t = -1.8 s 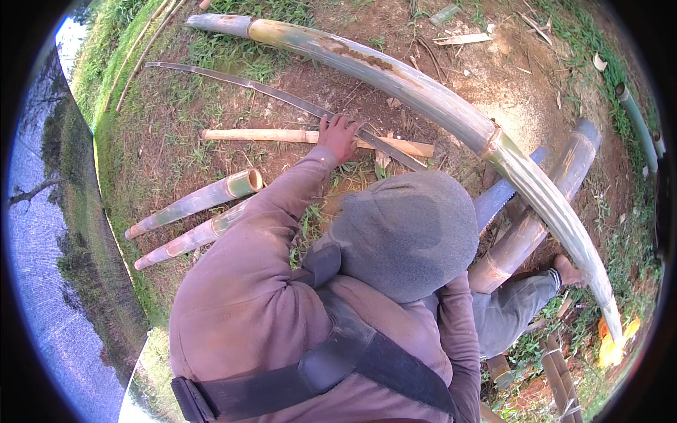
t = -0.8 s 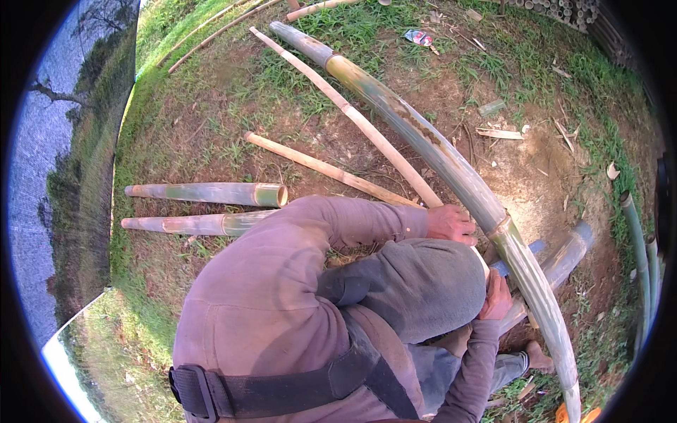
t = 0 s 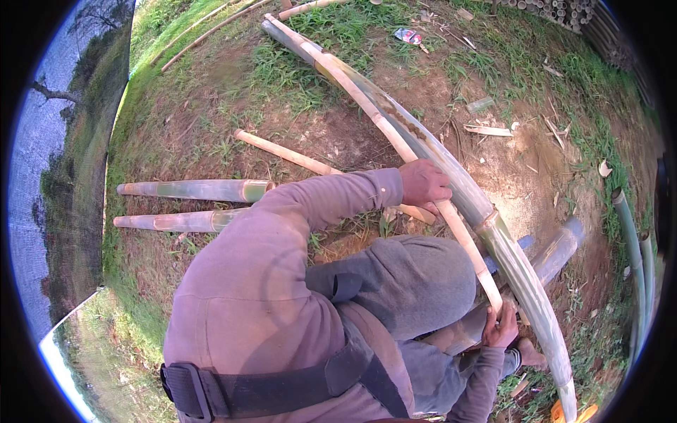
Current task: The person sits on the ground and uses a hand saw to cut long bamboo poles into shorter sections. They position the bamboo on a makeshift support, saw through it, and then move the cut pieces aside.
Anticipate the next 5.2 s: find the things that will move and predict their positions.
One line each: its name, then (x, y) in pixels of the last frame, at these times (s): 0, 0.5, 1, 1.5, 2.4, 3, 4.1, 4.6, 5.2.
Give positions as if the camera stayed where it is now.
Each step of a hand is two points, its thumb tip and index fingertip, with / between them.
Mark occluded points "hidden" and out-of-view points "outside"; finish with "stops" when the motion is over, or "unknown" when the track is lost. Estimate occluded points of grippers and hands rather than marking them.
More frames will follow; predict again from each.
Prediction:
long thin split bamboo strip: (402, 147) (399, 152) (445, 184) (476, 211) (485, 216) (485, 213) (481, 216) (483, 217) (445, 205)
hand saw with orange handle: (490, 265) (490, 265) (490, 265) (450, 285) (468, 326) outside (541, 378) (548, 373) (549, 374)
left hand: (430, 215)/(442, 196) (440, 228)/(445, 208) (454, 228)/(470, 211) (462, 211)/(476, 200) (467, 207)/(481, 197) (460, 202)/(476, 191) (458, 200)/(476, 192) (458, 202)/(478, 196) (415, 184)/(430, 174)
right hand: (490, 308)/(505, 300) (499, 317)/(513, 306) (513, 317)/(529, 306) (393, 305)/(393, 304) (402, 325)/(418, 320) outside (495, 368)/(492, 371) (502, 364)/(500, 367) (506, 359)/(502, 363)

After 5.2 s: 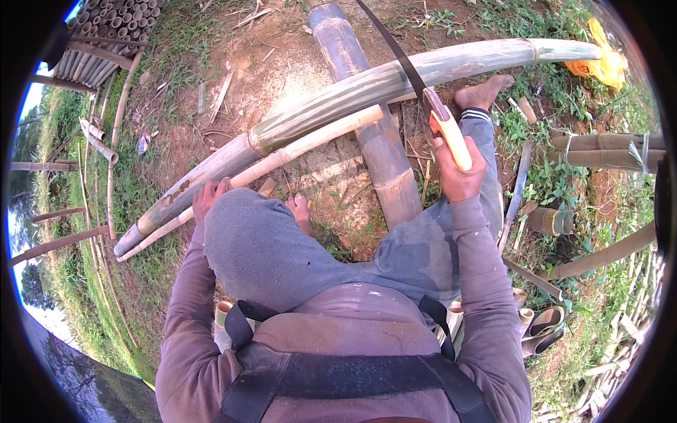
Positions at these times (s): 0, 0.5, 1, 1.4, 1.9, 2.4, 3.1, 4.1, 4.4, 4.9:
long thick green bamboo pole: (257, 141) (272, 134) (290, 129) (289, 123) (278, 133) (270, 148) (236, 187) stops
long thin split bamboo strip: (252, 173) (197, 245) stops
hand saw with orange handle: (425, 95) (421, 90) (445, 144) (424, 96) (433, 103) (425, 102) (343, 140) (365, 171) (327, 118) (349, 145)
left hand: (231, 196)/(225, 180) (286, 149)/(270, 114) (301, 148)/(291, 111) (298, 144)/(288, 107) (284, 156)/(275, 108) (279, 171)/(270, 140) (252, 190)/(238, 166) (253, 199)/(236, 169) stops
right hand: (438, 140)/(444, 145) (442, 131)/(452, 112) (474, 212)/(483, 185) (453, 143)/(460, 123) (464, 154)/(468, 136) (463, 155)/(464, 139) (382, 188)/(389, 165) (398, 231)/(410, 203) (363, 163)/(373, 139) (385, 195)/(392, 173)

